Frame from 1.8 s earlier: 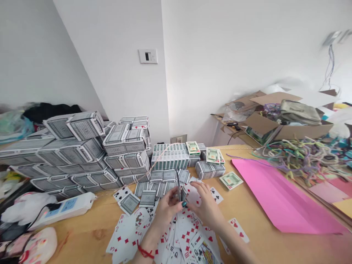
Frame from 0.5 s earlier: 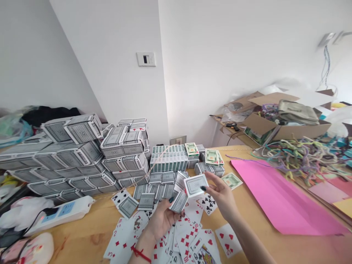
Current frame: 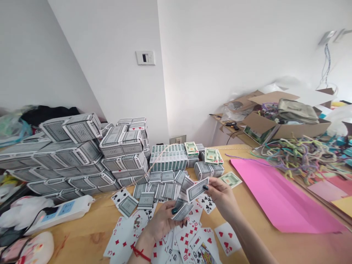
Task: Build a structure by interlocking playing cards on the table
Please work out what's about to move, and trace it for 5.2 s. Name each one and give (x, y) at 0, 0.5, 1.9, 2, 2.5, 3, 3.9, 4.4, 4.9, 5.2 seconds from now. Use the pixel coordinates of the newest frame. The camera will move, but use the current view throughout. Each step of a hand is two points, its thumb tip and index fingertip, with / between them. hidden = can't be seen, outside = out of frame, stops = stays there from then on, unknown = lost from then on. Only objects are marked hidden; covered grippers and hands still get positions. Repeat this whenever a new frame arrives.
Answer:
interlocked playing card strip: (182, 205) (184, 204) (182, 194) (176, 189) (166, 182) (167, 182) (172, 186) (175, 188) stops
joker playing card: (198, 189) (197, 197) hidden hidden hidden hidden hidden hidden hidden hidden
folded gray-backed card: (180, 176) (180, 176) hidden hidden (181, 177) (183, 170) (186, 171) (187, 171) (185, 174) (180, 177)
left hand: (178, 210)/(182, 208) (182, 211)/(187, 214) (181, 204)/(185, 200) (174, 198)/(178, 194) (161, 189)/(167, 183) (161, 188)/(168, 185) (166, 192)/(174, 190) (168, 193)/(176, 192) stops
right hand: (206, 186)/(203, 182) (206, 187)/(203, 191) (185, 212)/(190, 179) (187, 204)/(193, 177) (185, 182)/(186, 173) (182, 176)/(184, 168) (190, 172)/(189, 165) (191, 171)/(191, 165) (190, 172)/(189, 167) (186, 174)/(184, 171)

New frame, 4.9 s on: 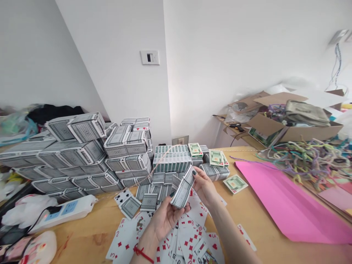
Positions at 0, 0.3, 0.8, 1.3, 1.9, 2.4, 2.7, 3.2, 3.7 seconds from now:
interlocked playing card strip: (180, 192) (179, 191) (176, 191) (176, 190) (173, 186) (175, 190) (176, 189) (173, 191) (171, 190)
folded gray-backed card: (190, 176) (185, 179) (186, 179) (188, 177) (182, 177) (184, 179) (183, 180) hidden hidden
left hand: (173, 196)/(182, 197) (171, 194)/(181, 196) (178, 197)/(178, 189) (177, 198)/(171, 186) (175, 199)/(163, 185) (176, 198)/(170, 188) (177, 200)/(171, 189) (172, 196)/(170, 187) (163, 194)/(168, 188)
right hand: (195, 174)/(194, 169) (191, 176)/(189, 173) (188, 179)/(187, 167) (187, 183)/(185, 169) (180, 182)/(180, 192) (188, 177)/(185, 166) (188, 179)/(183, 170) (189, 204)/(189, 193) (197, 198)/(193, 196)

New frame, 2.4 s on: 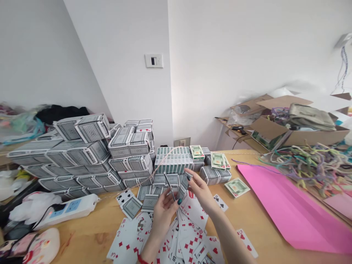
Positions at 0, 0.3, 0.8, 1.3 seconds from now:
left hand: (177, 200)/(171, 189) (178, 202)/(172, 191) (173, 197)/(171, 189) (165, 195)/(169, 189)
right hand: (190, 179)/(187, 168) (189, 181)/(184, 172) (190, 206)/(190, 195) (197, 201)/(194, 198)

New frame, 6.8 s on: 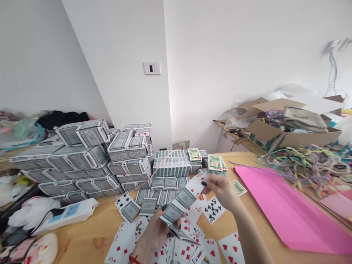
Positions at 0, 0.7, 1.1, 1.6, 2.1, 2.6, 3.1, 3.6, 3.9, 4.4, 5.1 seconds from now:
interlocked playing card strip: (173, 214) (174, 211) (168, 224) (166, 228) (167, 228) (167, 228) (167, 229) (167, 230) (167, 228) (167, 231) (168, 230)
red diamond playing card: (197, 184) (192, 185) (187, 185) (184, 187) (184, 187) (185, 191) (184, 192) (183, 191) (181, 189) (184, 193) (184, 191)
left hand: (170, 207)/(176, 209) (170, 206)/(179, 210) (170, 206)/(183, 205) (171, 200)/(179, 204) unknown
right hand: (204, 182)/(202, 187) (199, 186)/(195, 190) (192, 186)/(191, 191) (188, 188)/(188, 194) (186, 191)/(185, 191) (187, 192)/(191, 198) (185, 195)/(186, 199) (185, 194)/(189, 201) (186, 193)/(183, 194) (187, 194)/(190, 195) (187, 194)/(186, 198)

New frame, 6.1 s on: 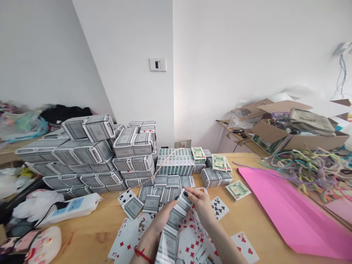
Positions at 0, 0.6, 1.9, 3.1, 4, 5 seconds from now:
folded gray-backed card: (188, 181) (188, 181) (186, 182) (186, 190) stops
left hand: (178, 199)/(186, 206) (178, 198)/(186, 206) (168, 192)/(176, 195) (170, 193)/(169, 184) stops
right hand: (186, 192)/(182, 189) (188, 193)/(181, 191) (191, 181)/(190, 184) (191, 196)/(188, 193) stops

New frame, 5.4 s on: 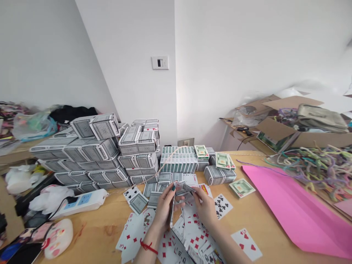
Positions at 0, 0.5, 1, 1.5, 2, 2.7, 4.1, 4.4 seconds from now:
interlocked playing card strip: (172, 224) (171, 225) (171, 226) (170, 226) (171, 226) (170, 230) stops
white-faced playing card: hidden hidden hidden (202, 190) (202, 190) (199, 193) (192, 192) (188, 190)
left hand: (175, 190)/(175, 182) (177, 191)/(176, 184) (178, 191)/(178, 185) (179, 193)/(180, 185) (179, 193)/(181, 186) (175, 191)/(178, 188) (170, 188)/(173, 185) (169, 187)/(172, 185)
right hand: (195, 195)/(190, 190) (196, 194)/(192, 190) (195, 195)/(191, 191) (193, 197)/(188, 192) (191, 198)/(184, 192) (201, 195)/(197, 187) (199, 192)/(196, 198) (200, 190)/(194, 194)

